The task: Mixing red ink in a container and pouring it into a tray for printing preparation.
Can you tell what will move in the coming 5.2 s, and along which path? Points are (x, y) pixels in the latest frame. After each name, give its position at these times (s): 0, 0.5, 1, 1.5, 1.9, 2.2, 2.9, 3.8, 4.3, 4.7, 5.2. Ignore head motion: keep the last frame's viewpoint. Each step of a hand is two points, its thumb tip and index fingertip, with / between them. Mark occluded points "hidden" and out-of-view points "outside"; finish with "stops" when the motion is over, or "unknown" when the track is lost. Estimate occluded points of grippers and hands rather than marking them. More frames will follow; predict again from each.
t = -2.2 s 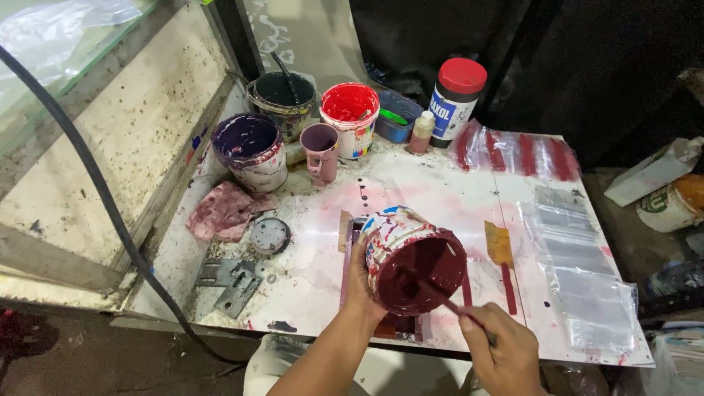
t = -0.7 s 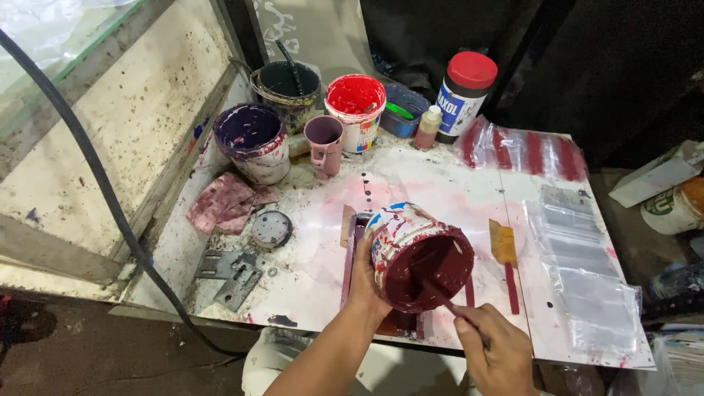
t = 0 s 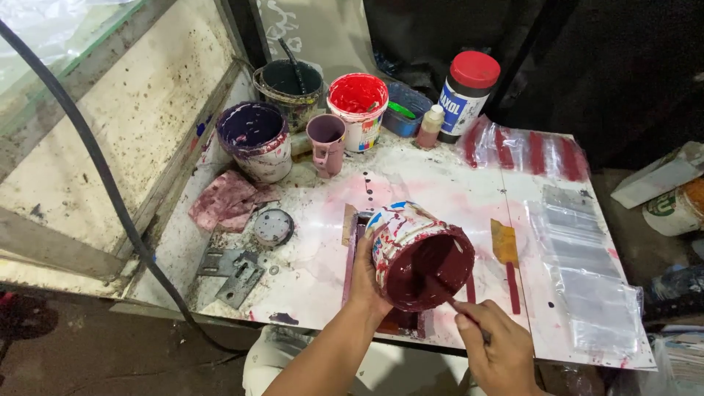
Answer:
ink-coated stirring stick: (451, 301) (469, 294) (448, 306) (463, 297) (452, 304) (452, 306) (452, 308) (439, 307) (453, 306) (462, 300) (452, 305)
right hand: (462, 319)/(457, 306) (485, 312)/(477, 299) (457, 316)/(447, 305) (471, 313)/(466, 298) (462, 317)/(455, 309) (467, 317)/(458, 307) (470, 320)/(457, 312) (446, 319)/(437, 304) (471, 315)/(458, 306) (480, 317)/(470, 302) (461, 319)/(453, 307)

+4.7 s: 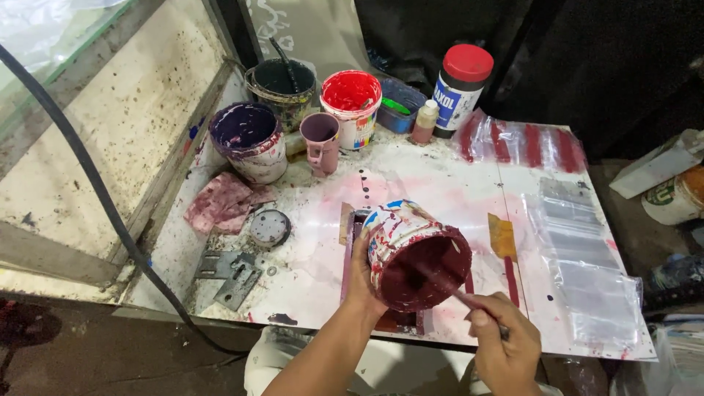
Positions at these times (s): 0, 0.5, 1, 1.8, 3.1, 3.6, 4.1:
ink-coated stirring stick: (460, 296) (450, 301) (462, 293) (451, 306) (445, 298) (462, 300) (453, 299)
right hand: (478, 312)/(468, 298) (459, 315)/(451, 303) (472, 310)/(468, 293) (470, 316)/(455, 306) (454, 315)/(447, 302) (478, 317)/(470, 303) (467, 316)/(459, 304)

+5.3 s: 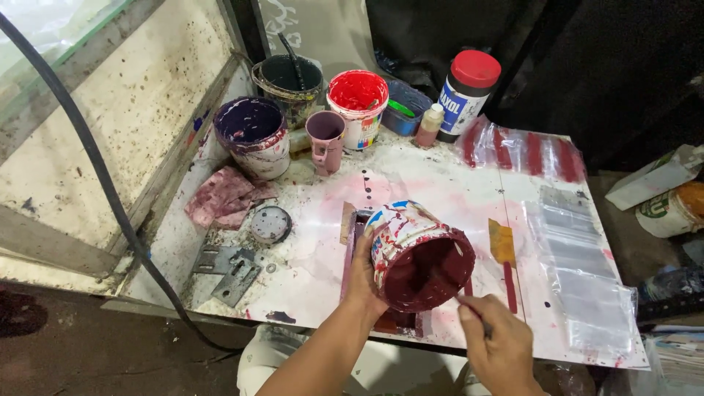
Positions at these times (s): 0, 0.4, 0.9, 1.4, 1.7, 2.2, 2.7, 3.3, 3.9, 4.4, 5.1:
ink-coated stirring stick: (458, 296) (449, 307) (459, 298) (456, 301) (448, 299) (458, 301) (440, 309) (465, 297) (462, 296) (448, 307) (454, 300)
right hand: (464, 312)/(458, 299) (466, 319)/(454, 308) (467, 313)/(461, 300) (467, 321)/(461, 303) (451, 318)/(452, 304) (466, 323)/(466, 307) (453, 325)/(442, 308) (471, 314)/(468, 299) (473, 314)/(468, 299) (466, 322)/(451, 312) (464, 322)/(463, 306)

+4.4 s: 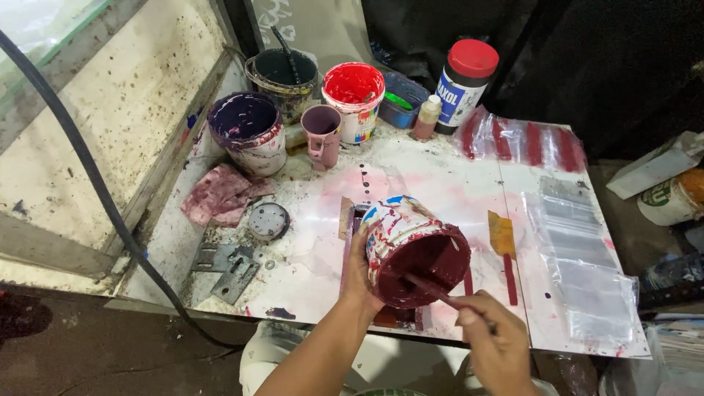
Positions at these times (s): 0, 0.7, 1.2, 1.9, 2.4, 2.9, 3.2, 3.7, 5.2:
paint-stained white tub of dark red ink: (416, 252) (413, 252) (415, 251) (408, 245) (396, 238) (367, 220) (359, 223) stops
ink-coated stirring stick: (448, 300) (454, 293) (448, 294) (445, 294) (430, 281) (431, 263) (427, 258) (417, 261) (424, 266)
left hand: (366, 221)/(389, 220) (365, 223)/(388, 220) (371, 223)/(390, 221) (356, 216)/(383, 212) (343, 212)/(366, 203) (315, 203)/(344, 195) (311, 205)/(342, 197) (311, 207)/(340, 198) (313, 209)/(343, 204)
right hand: (466, 315)/(451, 304) (464, 314)/(463, 299) (457, 311)/(451, 299) (562, 306)/(506, 272) (448, 301)/(443, 278) (457, 293)/(453, 273) (454, 293)/(452, 274) (443, 285)/(438, 268) (447, 279)/(442, 269)

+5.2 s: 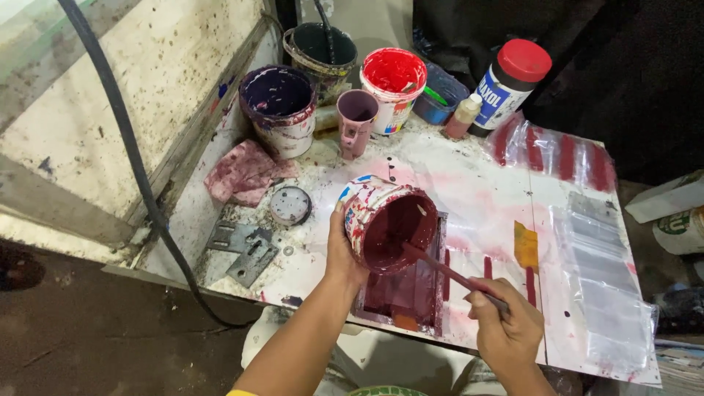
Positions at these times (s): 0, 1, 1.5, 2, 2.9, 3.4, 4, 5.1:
paint-stained white tub of dark red ink: (388, 223) (364, 220) (366, 222) (366, 223) (398, 220) (458, 204) (454, 147) (443, 136)
ink-coated stirring stick: (453, 275) (458, 254) (454, 257) (453, 256) (440, 276) (502, 258) (494, 164) (481, 135)
left hand: (340, 202)/(370, 199) (315, 201)/(345, 191) (317, 203)/(343, 194) (318, 204)/(344, 195) (347, 200)/(374, 191) (407, 164)/(435, 173) (411, 142)/(411, 157) (379, 183)/(372, 188)
right hand: (477, 292)/(472, 281) (493, 269)/(486, 265) (481, 272)/(475, 266) (479, 273)/(475, 266) (465, 313)/(467, 264) (454, 242)/(458, 221) (460, 186)/(469, 160) (490, 235)/(498, 228)

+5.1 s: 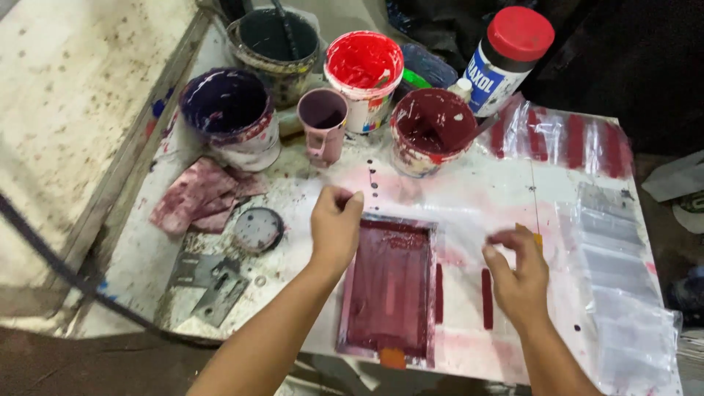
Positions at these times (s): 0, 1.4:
left hand: (358, 195)/(352, 200) (292, 285)/(313, 296)
right hand: (487, 247)/(495, 238) (509, 332)/(497, 338)

